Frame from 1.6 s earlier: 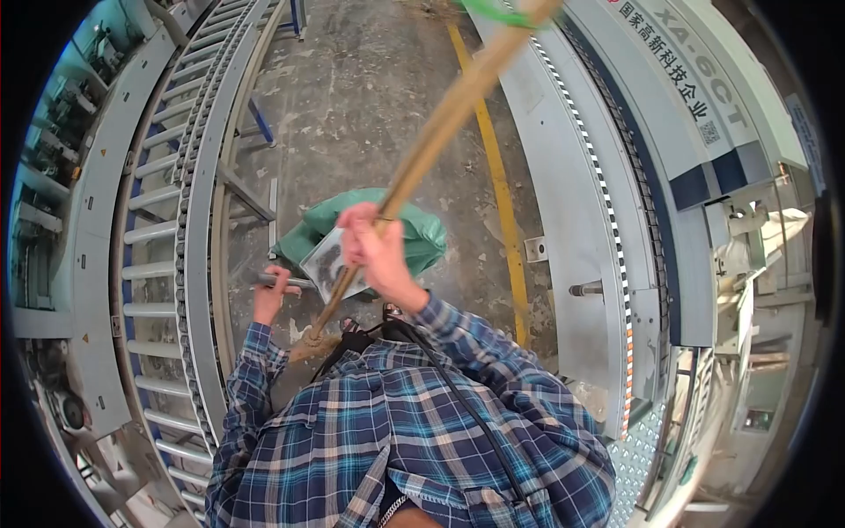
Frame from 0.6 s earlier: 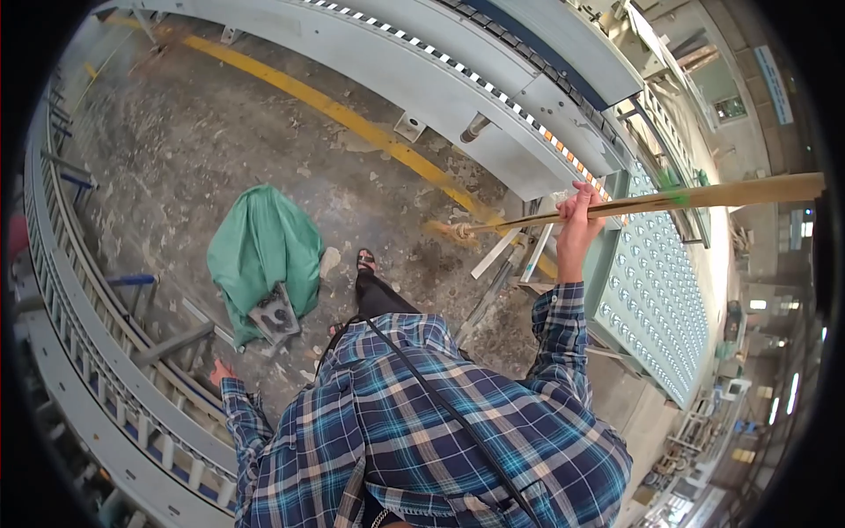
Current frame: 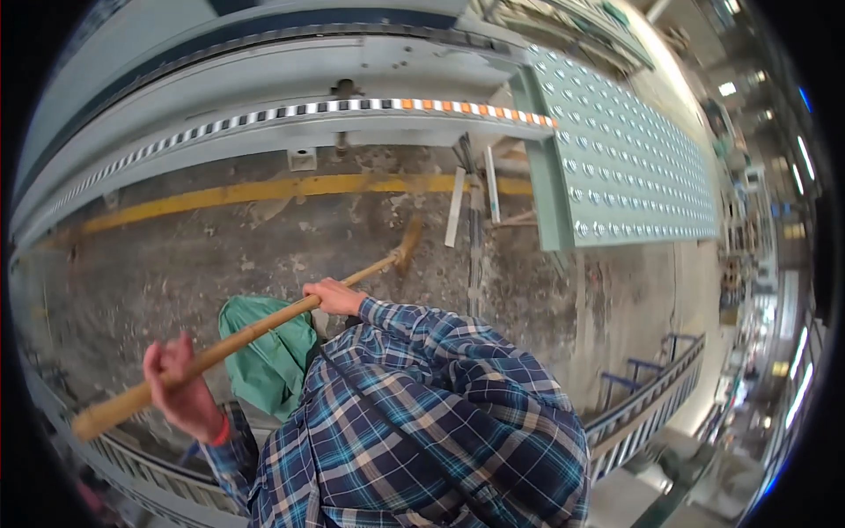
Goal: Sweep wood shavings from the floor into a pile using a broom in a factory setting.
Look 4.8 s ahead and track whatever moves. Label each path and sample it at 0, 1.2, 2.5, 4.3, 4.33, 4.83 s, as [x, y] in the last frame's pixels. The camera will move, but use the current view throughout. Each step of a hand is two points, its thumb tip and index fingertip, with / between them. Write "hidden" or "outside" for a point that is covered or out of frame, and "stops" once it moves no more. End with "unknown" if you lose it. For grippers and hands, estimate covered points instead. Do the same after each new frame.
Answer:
wooden-handled broom: [314, 301] [237, 273] [265, 244] [314, 234] [313, 234] [181, 294]
right hand: [321, 304]/[310, 296] [223, 283]/[246, 277] [275, 233]/[295, 222] [327, 222]/[332, 227] [337, 218]/[345, 221] [203, 289]/[208, 286]

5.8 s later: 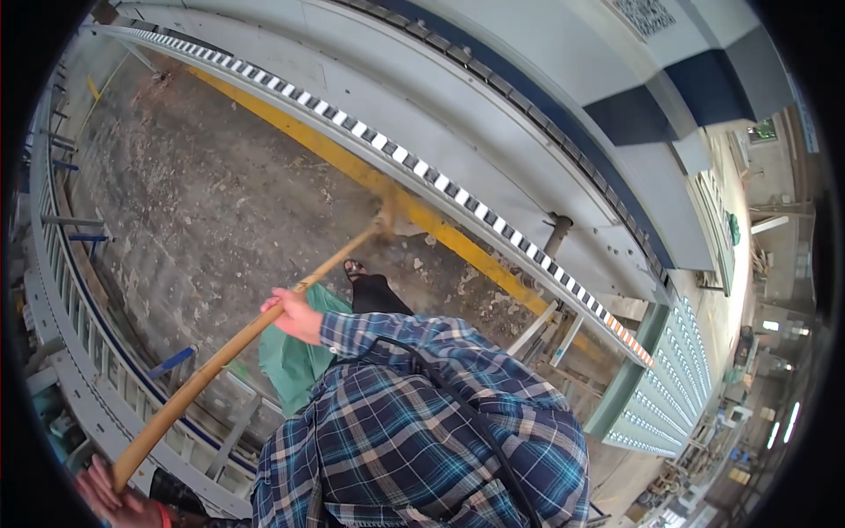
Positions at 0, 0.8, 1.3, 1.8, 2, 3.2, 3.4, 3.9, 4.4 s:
wooden-handled broom: [277, 310] [208, 254] [203, 255] [173, 243] [204, 215] [142, 133] [100, 128] [96, 137] [114, 126]
right hand: [271, 290]/[274, 293] [223, 241]/[225, 247] [236, 261]/[237, 262] [176, 223]/[176, 227] [265, 210]/[264, 213] [178, 137]/[180, 139] [127, 135]/[130, 138] [127, 141]/[131, 141] [149, 120]/[148, 121]

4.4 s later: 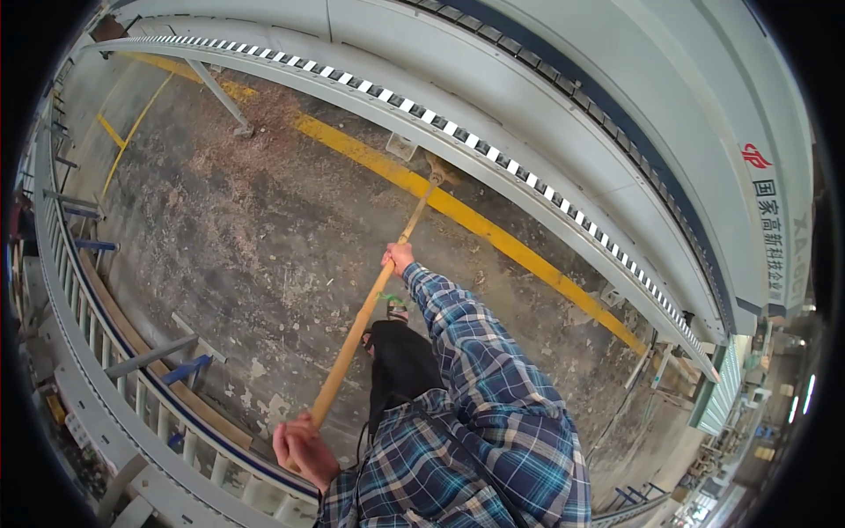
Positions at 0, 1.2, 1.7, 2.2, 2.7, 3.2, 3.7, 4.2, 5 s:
wooden-handled broom: [383, 280] [400, 322] [430, 342] [337, 349] [399, 400] [300, 365] [194, 298] [164, 279] [36, 220]
left hand: [284, 436]/[276, 422] [80, 421]/[77, 416] [265, 390]/[273, 362] [127, 444]/[122, 426] [226, 443]/[223, 423] [130, 516]/[143, 526] [72, 420]/[82, 434] [66, 374]/[66, 362] [68, 200]/[54, 179]
right hand: [384, 243]/[387, 246] [377, 275]/[374, 282] [428, 297]/[433, 299] [303, 306]/[305, 313] [396, 364]/[399, 369] [298, 313]/[298, 313] [219, 271]/[225, 273] [208, 259]/[211, 260] unknown

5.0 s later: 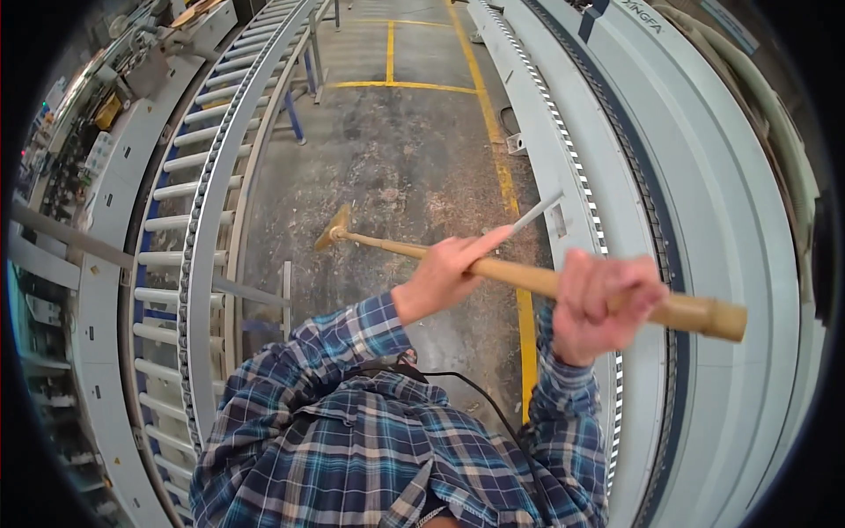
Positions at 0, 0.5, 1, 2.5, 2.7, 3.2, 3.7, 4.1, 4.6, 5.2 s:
wooden-handled broom: [469, 264] [308, 253] [344, 260] [363, 191] [312, 190] [347, 178] [352, 253] [373, 237] [304, 205] [340, 114]
left hand: [483, 270]/[507, 230] [338, 270]/[343, 247] [374, 275]/[378, 269] [393, 217]/[391, 211] [336, 218]/[333, 213] [386, 203]/[385, 195] [379, 273]/[376, 268] [392, 250]/[389, 247] [317, 224]/[314, 223] [378, 149]/[378, 141]
right hand: [663, 297]/[619, 285] [495, 249]/[464, 270] [481, 252]/[480, 270] [571, 132]/[545, 133] [453, 114]/[463, 137] [430, 78]/[422, 85] [496, 50]/[479, 49] [496, 123]/[487, 126] [399, 121]/[400, 124] outside

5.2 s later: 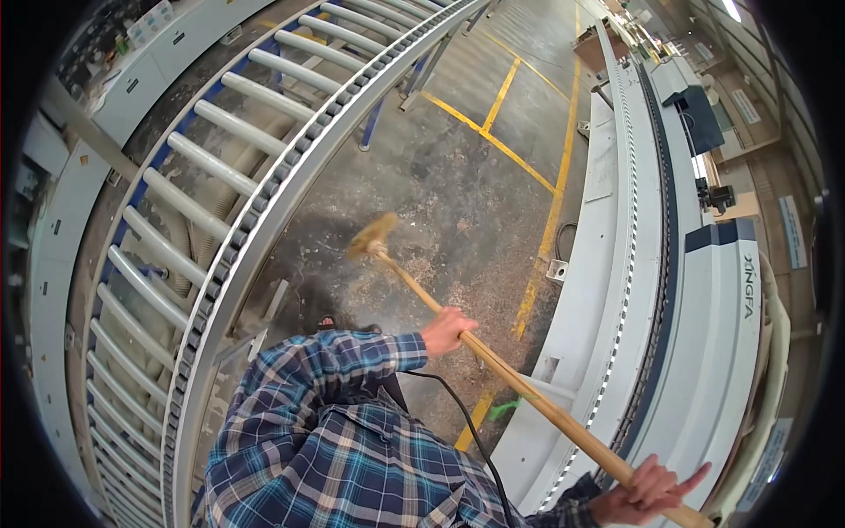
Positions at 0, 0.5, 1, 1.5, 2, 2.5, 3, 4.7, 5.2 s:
wooden-handled broom: [463, 335] [397, 265] [494, 197] [491, 171] [451, 141] [501, 124] [504, 188] [547, 121] [500, 60]
left hand: [462, 335]/[469, 329] [383, 270]/[381, 268] [479, 226]/[483, 220] [482, 215]/[488, 210] [443, 185]/[449, 176] [482, 158]/[490, 153] [479, 228]/[485, 226] [517, 159]/[524, 156] [470, 92]/[474, 90]
right hand: [684, 498]/[706, 455] [563, 340]/[565, 342] [704, 289]/[699, 289] [684, 177]/[679, 178] [617, 165]/[614, 163] [658, 200]/[653, 198] [648, 247]/[648, 250] [673, 146]/[674, 149] [598, 77]/[595, 77]

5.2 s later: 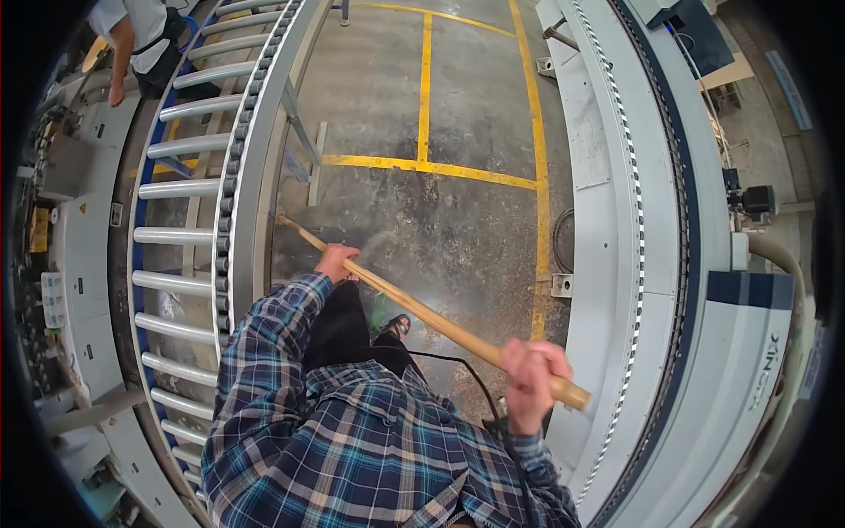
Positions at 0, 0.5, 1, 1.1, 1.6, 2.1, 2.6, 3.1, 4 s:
wooden-handled broom: [357, 271] [354, 247] [375, 281] [362, 272] [400, 305] [419, 343] [521, 373] [477, 257] [435, 105]
left hand: [357, 267]/[361, 256] [361, 265]/[366, 257] [366, 283]/[369, 275] [354, 270]/[357, 262] [384, 303]/[390, 301] [402, 331]/[409, 324] [495, 356]/[509, 353] [459, 269]/[467, 264] [410, 136]/[411, 135]
right hand: [553, 357]/[548, 348] [632, 373]/[630, 368] [581, 404]/[582, 401] [540, 394]/[539, 389] [580, 410]/[577, 407] [576, 439]/[573, 436] outside [625, 389]/[627, 384] [553, 127]/[551, 125]

